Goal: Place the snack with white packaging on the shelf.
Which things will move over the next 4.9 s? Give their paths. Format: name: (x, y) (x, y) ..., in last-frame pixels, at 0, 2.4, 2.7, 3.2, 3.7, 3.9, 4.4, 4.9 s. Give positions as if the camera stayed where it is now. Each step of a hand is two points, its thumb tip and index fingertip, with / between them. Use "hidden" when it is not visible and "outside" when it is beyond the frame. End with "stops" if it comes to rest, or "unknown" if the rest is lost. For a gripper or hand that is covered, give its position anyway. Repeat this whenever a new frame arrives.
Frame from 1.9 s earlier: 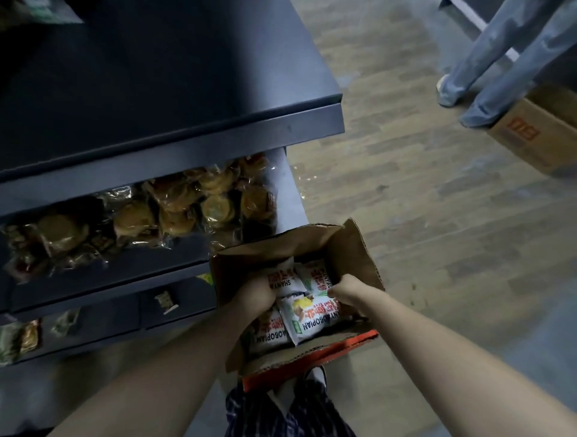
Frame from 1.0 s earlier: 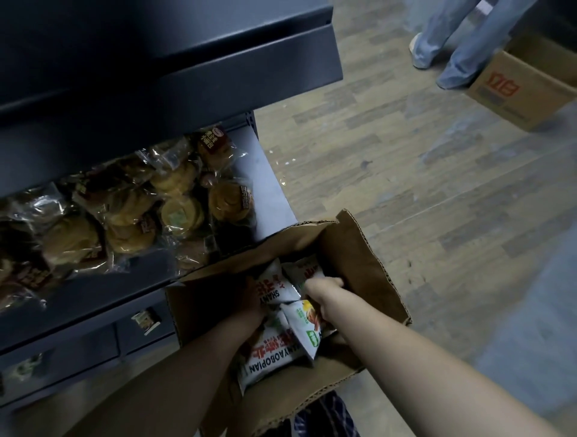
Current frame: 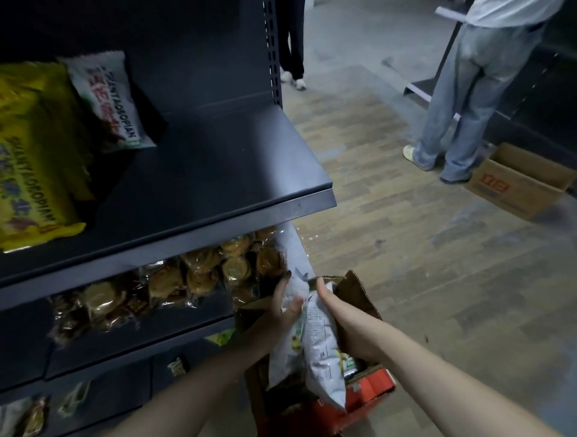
white yam chip bag: (323, 347) (104, 131) (109, 124) (105, 116) (103, 107) (101, 114) (100, 112) (67, 107)
right hand: (310, 276)/(293, 296) (39, 71)/(94, 55) (59, 70)/(110, 55) (69, 86)/(117, 70) (67, 87)/(119, 57) (60, 90)/(108, 49) (107, 165)/(58, 81) (55, 101)/(67, 69)

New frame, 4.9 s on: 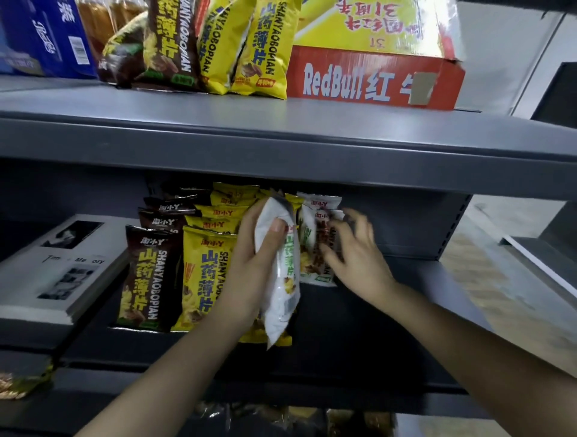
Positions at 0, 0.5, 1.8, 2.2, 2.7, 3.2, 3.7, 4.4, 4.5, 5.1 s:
white yam chip bag: (318, 245) (325, 215) stops
white yam chip bag: (280, 268) (357, 263) (319, 250) (319, 252) (320, 258) (317, 257) (316, 252) stops
left hand: (285, 221)/(281, 197) (373, 284)/(350, 223) (345, 314)/(308, 257) (339, 318)/(306, 256) (295, 317)/(290, 269) (287, 339)/(281, 272) (368, 349)/(376, 327) outside outside outside
right hand: (321, 244)/(329, 221) (361, 256)/(345, 252) (324, 274)/(318, 221) (322, 285)/(317, 226) (318, 307)/(317, 250) (322, 313)/(317, 255) (378, 333)/(379, 306) outside outside outside

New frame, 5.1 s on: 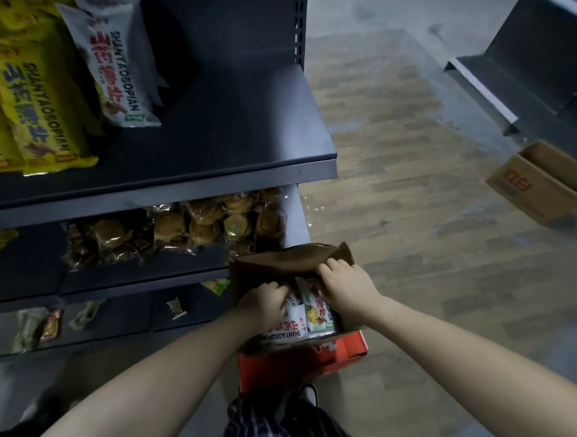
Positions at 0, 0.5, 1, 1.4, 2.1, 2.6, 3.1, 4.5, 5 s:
white yam chip bag: (287, 326) (288, 324) (292, 331) (292, 329) (274, 318) (285, 287) (278, 294) (50, 144) outside
white yam chip bag: (317, 308) (315, 306) (315, 311) (313, 312) (309, 311) (312, 294) (313, 287) (184, 169) (110, 130)
left hand: (283, 301)/(282, 295) (274, 316)/(275, 312) (284, 354)/(281, 307) (282, 342)/(283, 310) (282, 311)/(283, 302) (302, 256)/(312, 265) (296, 248)/(304, 246) (141, 163)/(113, 101) (89, 83)/(58, 54)
right hand: (321, 287)/(326, 279) (322, 305)/(321, 293) (304, 302)/(316, 294) (301, 302)/(316, 294) (306, 306)/(306, 297) (308, 255)/(295, 278) (298, 230)/(289, 247) (153, 76)/(146, 102) (77, 60)/(78, 87)

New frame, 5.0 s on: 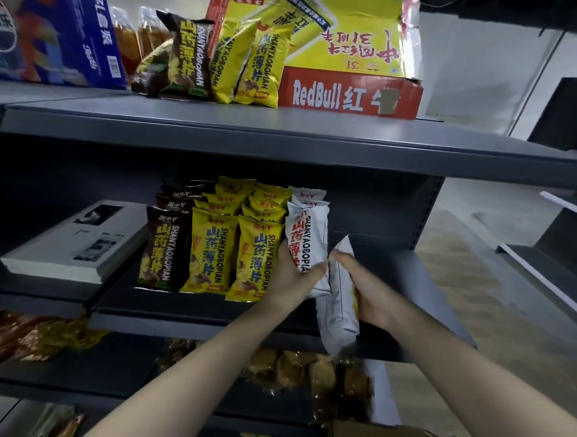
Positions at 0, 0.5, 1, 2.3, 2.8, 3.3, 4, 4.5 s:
white yam chip bag: (339, 297) (350, 292) (352, 279) (317, 268) (339, 261) (359, 238) (341, 225) (346, 223)
left hand: (331, 263)/(300, 235) (319, 275)/(290, 240) (328, 281)/(289, 243) (332, 317)/(297, 242) (326, 289)/(314, 244) (321, 302)/(317, 246) (326, 300)/(316, 243) (323, 284)/(315, 250)
right hand: (329, 250)/(310, 258) (344, 249)/(338, 254) (348, 237)/(348, 238) (302, 233)/(319, 222) (307, 252)/(355, 230) (350, 203)/(377, 203) (330, 225)/(348, 203) (328, 244)/(334, 210)

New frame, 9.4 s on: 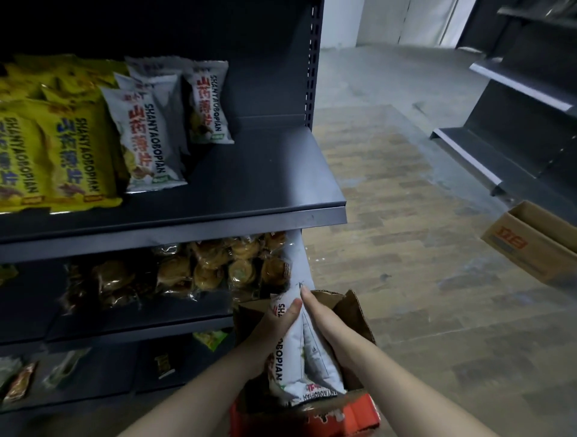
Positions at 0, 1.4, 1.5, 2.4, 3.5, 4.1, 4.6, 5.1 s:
white yam chip bag: (321, 347) (208, 170) (209, 143) (201, 108) (172, 47) stops
white yam chip bag: (287, 342) (144, 204) (111, 191) (21, 120) (94, 87) (206, 108) (208, 115) (206, 115)
left hand: (301, 298)/(303, 294) (130, 124)/(95, 107) (88, 107)/(58, 92) outside (96, 2)/outside (209, 102)/(174, 63) (211, 169)/(200, 122) (209, 146)/(201, 125)
right hand: (295, 285)/(285, 303) (191, 102)/(211, 114) (187, 79)/(217, 89) (182, 74)/(233, 68) (158, 77)/(144, 85) (210, 139)/(203, 121) (210, 136)/(205, 126) (203, 136)/(195, 118)

